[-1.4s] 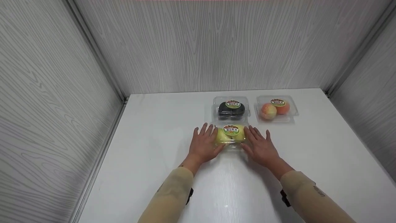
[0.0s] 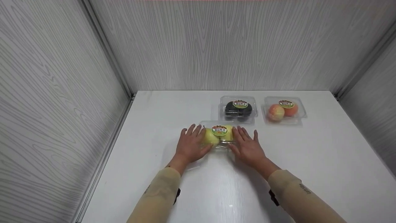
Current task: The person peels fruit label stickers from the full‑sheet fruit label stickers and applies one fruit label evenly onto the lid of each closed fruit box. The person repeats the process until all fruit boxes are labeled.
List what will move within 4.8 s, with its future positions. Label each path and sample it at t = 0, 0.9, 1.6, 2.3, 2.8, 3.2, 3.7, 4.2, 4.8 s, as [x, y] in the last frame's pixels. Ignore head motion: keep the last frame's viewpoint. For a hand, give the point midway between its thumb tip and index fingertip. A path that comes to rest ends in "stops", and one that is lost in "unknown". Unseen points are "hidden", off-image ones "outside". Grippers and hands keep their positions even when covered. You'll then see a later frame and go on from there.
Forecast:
clear plastic box of yellow pears: [218, 136] [206, 133] [198, 130] [195, 124] [195, 118] [195, 116] [194, 114] [195, 110] [195, 109]
left hand: [206, 134] [194, 131] [185, 129] [182, 123] [182, 118] [183, 115] [183, 112] [183, 109] [183, 107]
right hand: [229, 134] [216, 131] [207, 128] [204, 121] [203, 116] [203, 113] [203, 111] [203, 108] unknown

